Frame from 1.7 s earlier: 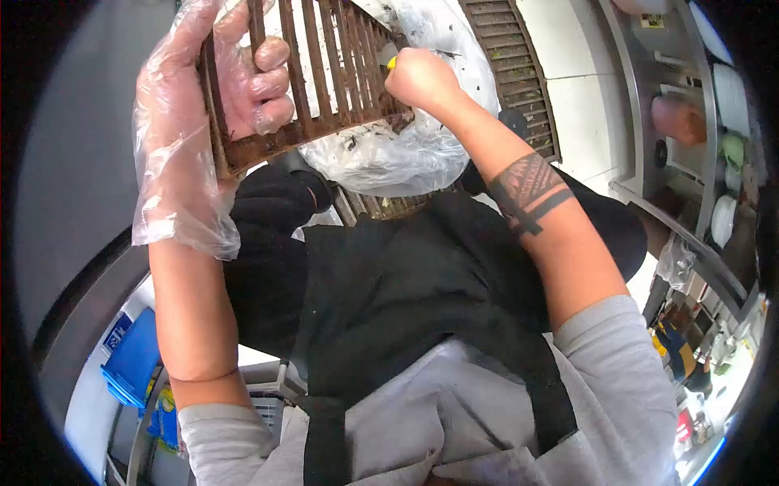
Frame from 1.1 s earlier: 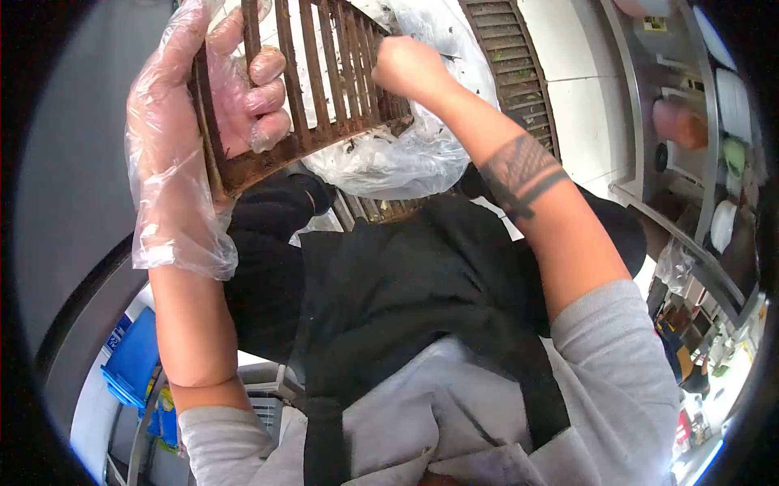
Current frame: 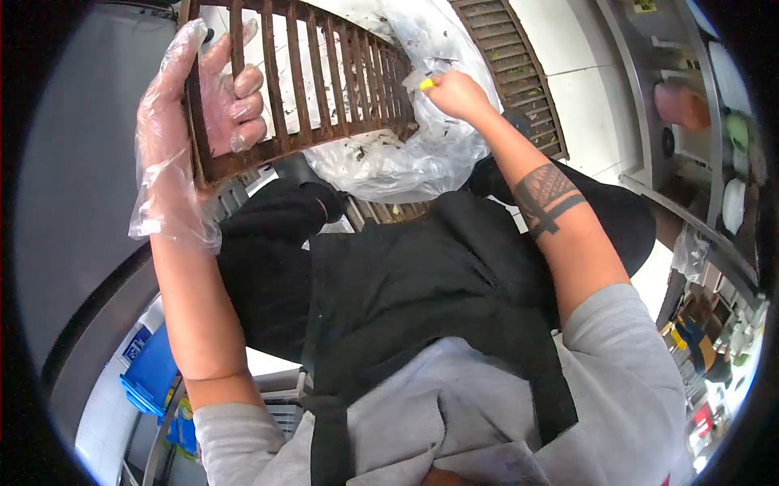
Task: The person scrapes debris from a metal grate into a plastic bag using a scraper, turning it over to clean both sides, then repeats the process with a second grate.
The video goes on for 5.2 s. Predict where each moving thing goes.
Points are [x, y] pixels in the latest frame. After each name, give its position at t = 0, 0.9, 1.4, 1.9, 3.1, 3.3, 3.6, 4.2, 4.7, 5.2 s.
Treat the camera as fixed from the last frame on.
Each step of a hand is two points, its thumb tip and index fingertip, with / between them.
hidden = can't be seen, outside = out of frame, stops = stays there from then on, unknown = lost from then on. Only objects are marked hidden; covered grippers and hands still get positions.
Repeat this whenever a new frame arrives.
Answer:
rusty metal drain grate: [329, 75] [310, 97] [296, 102] [305, 93] [307, 78] [306, 82] [307, 84] [302, 92] [316, 80] [309, 76]
yellow-handled scraper: [424, 84] [400, 113] [389, 104] [394, 101] [379, 61] [370, 58] [372, 60] [406, 129] [393, 122] [388, 111]
left hand: [193, 30]/[258, 28] [167, 49]/[220, 57] [175, 50]/[223, 61] [182, 54]/[246, 49] [176, 62]/[239, 55] [179, 55]/[240, 49] [186, 53]/[243, 54] [167, 68]/[220, 57] [163, 79]/[212, 66] [160, 79]/[209, 67]
right hand: [432, 91]/[431, 88] [407, 131]/[414, 126] [399, 120]/[405, 115] [401, 114]/[406, 110] [386, 73]/[391, 68] [379, 69]/[384, 66] [384, 69]/[387, 65] [408, 132]/[407, 141] [397, 122]/[395, 114] [392, 111]/[391, 106]

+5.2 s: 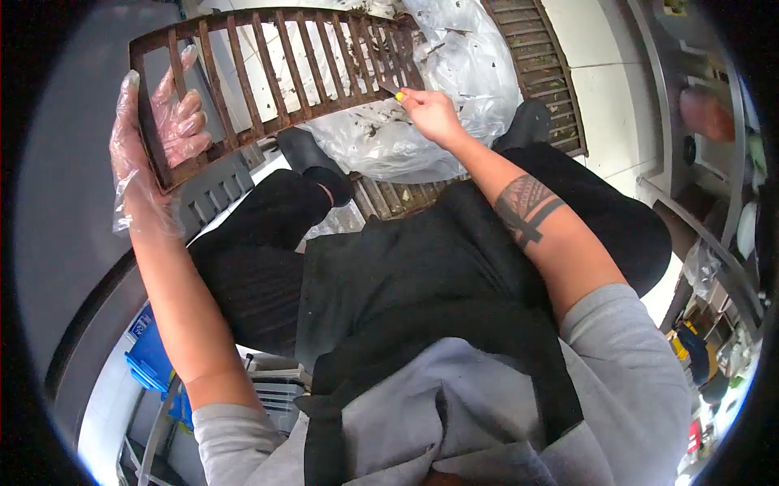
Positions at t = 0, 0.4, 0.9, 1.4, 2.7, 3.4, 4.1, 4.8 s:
rusty metal drain grate: [308, 61] [304, 60] [296, 51] [294, 65] [299, 56] [288, 53] [288, 60] [272, 71]
yellow-handled scraper: [399, 96] [383, 58] [382, 58] [408, 57] [401, 82] [392, 88] [385, 55] [402, 51]
left hand: [144, 75]/[199, 55] [144, 73]/[195, 55] [135, 75]/[197, 52] [136, 69]/[197, 53] [143, 71]/[190, 59] [127, 76]/[182, 58] [134, 72]/[196, 56] [136, 40]/[201, 41]
right hand: [404, 96]/[403, 91] [385, 61]/[386, 64] [382, 60]/[385, 57] [408, 58]/[409, 55] [404, 82]/[406, 83] [395, 90]/[395, 85] [385, 53]/[389, 57] [408, 47]/[400, 53]

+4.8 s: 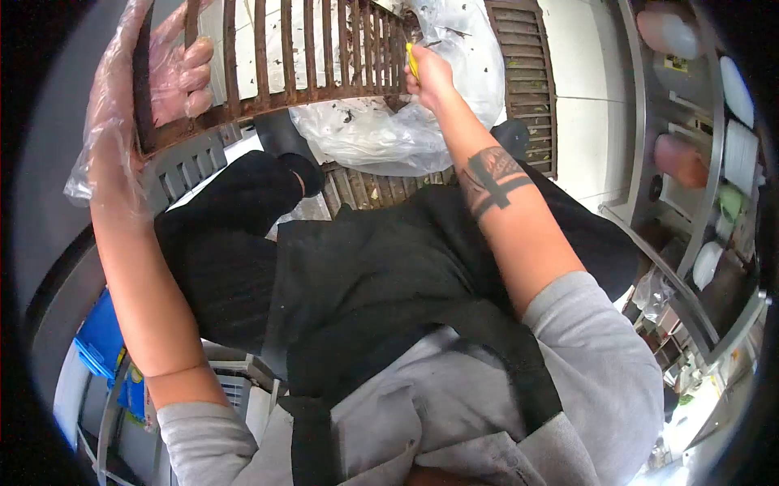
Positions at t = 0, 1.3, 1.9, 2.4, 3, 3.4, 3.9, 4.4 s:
rusty metal drain grate: [309, 39] [270, 64] [278, 60] [294, 51] [318, 41] [320, 34] [332, 41] [334, 43]
yellow-handled scraper: [410, 51] [396, 78] [398, 83] [393, 60] [390, 34] [401, 42] [437, 58] [408, 110]
left hand: outside outside/[211, 5] outside/[217, 4] outside outside outside outside [153, 4]/[215, 6]
right hand: [417, 49]/[407, 52] [400, 94]/[405, 87] [398, 99]/[404, 90] [398, 82]/[403, 84] [397, 60]/[399, 58] [408, 64]/[413, 59] [439, 57]/[436, 60] [408, 112]/[410, 107]

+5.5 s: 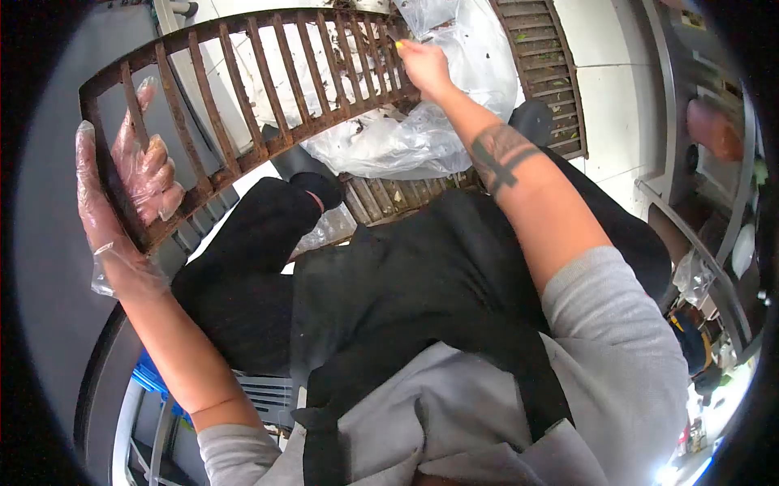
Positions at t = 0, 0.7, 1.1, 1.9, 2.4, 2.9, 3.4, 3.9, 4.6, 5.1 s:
rusty metal drain grate: [287, 70] [284, 68] [283, 68] [245, 114] [249, 111] [257, 99] [257, 99] [257, 88] [253, 106] [258, 81]
yellow-handled scraper: [399, 45] [404, 80] [392, 38] [414, 92] [401, 79] [396, 65] [390, 46] [388, 34] [407, 106] [397, 103]
left hand: [94, 126]/[154, 90] [88, 124]/[153, 86] [86, 124]/[155, 86] [90, 139]/[163, 92] [90, 134]/[158, 93] [92, 125]/[160, 84] [90, 138]/[166, 91] [92, 132]/[162, 91] [85, 156]/[142, 114] [91, 144]/[133, 112]
right hand: [400, 52]/[400, 50] [403, 83]/[407, 79] [390, 43]/[396, 35] [417, 102]/[424, 100] [406, 95]/[413, 92] [397, 80]/[405, 77] [394, 62]/[400, 60] [394, 47]/[402, 45] [409, 104]/[409, 109] [402, 101]/[399, 107]

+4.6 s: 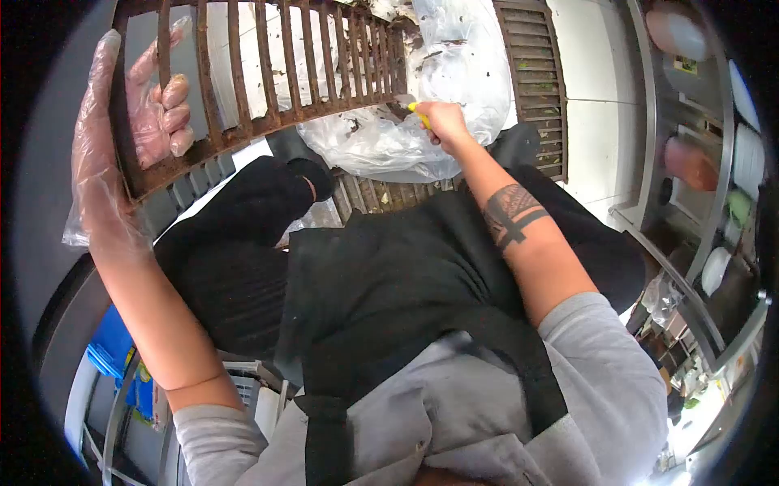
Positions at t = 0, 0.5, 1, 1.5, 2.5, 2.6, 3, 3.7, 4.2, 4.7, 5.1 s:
rusty metal drain grate: [304, 56] [300, 42] [288, 47] [288, 37] [289, 35] [291, 37] [290, 37] [288, 40] [295, 63] [300, 63] [303, 52]
yellow-handled scraper: [413, 107] [402, 103] [399, 96] [390, 56] [398, 81] [391, 48] [390, 36] [401, 81] [394, 104] [381, 85] [382, 92]
left hand: [122, 44]/[187, 32] [125, 43]/[169, 36] [118, 56]/[158, 49] [117, 52]/[159, 45] [116, 50]/[161, 44] [118, 51]/[166, 46] [116, 50]/[165, 47] [106, 52]/[175, 38] [109, 58]/[178, 28] unknown
right hand: [416, 105]/[413, 110] [408, 102]/[404, 108] [405, 96]/[398, 97] [393, 55]/[395, 63] [399, 81]/[399, 90] [393, 46]/[394, 57] [392, 33]/[397, 44] [403, 86]/[405, 86] [399, 111]/[401, 107] [383, 96]/[390, 95] [384, 94]/[389, 93]

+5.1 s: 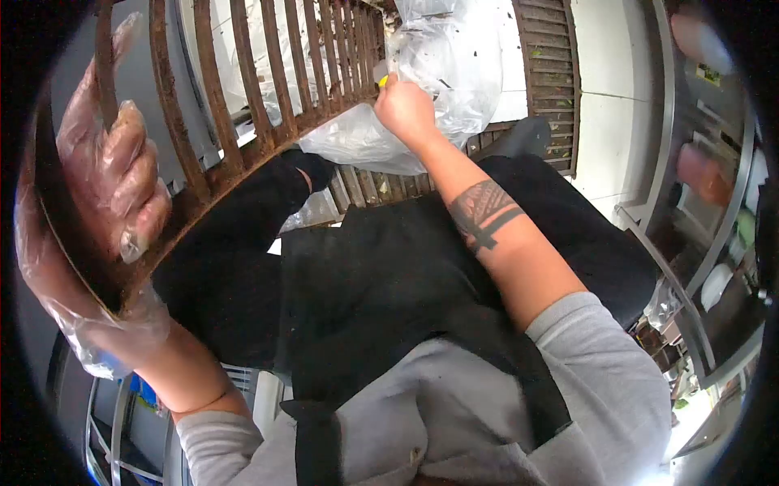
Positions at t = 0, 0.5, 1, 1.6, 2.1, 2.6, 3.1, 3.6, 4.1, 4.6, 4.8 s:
rusty metal drain grate: [275, 63] [276, 46] [273, 30] [288, 29] [255, 50] [255, 26] [256, 25] [252, 28] [265, 27] [256, 29] [255, 29]
yellow-handled scraper: [383, 80] [376, 32] [385, 61] [393, 22] [385, 33] [382, 30] [383, 26] [382, 22] [380, 19] stops
right hand: [385, 83]/[391, 81] [379, 47]/[384, 47] [387, 68]/[394, 65] [394, 19]/[391, 26] [385, 38]/[388, 45] [380, 38]/[381, 42] [383, 35]/[385, 37] [382, 30]/[382, 33] [381, 26]/[387, 28] stops

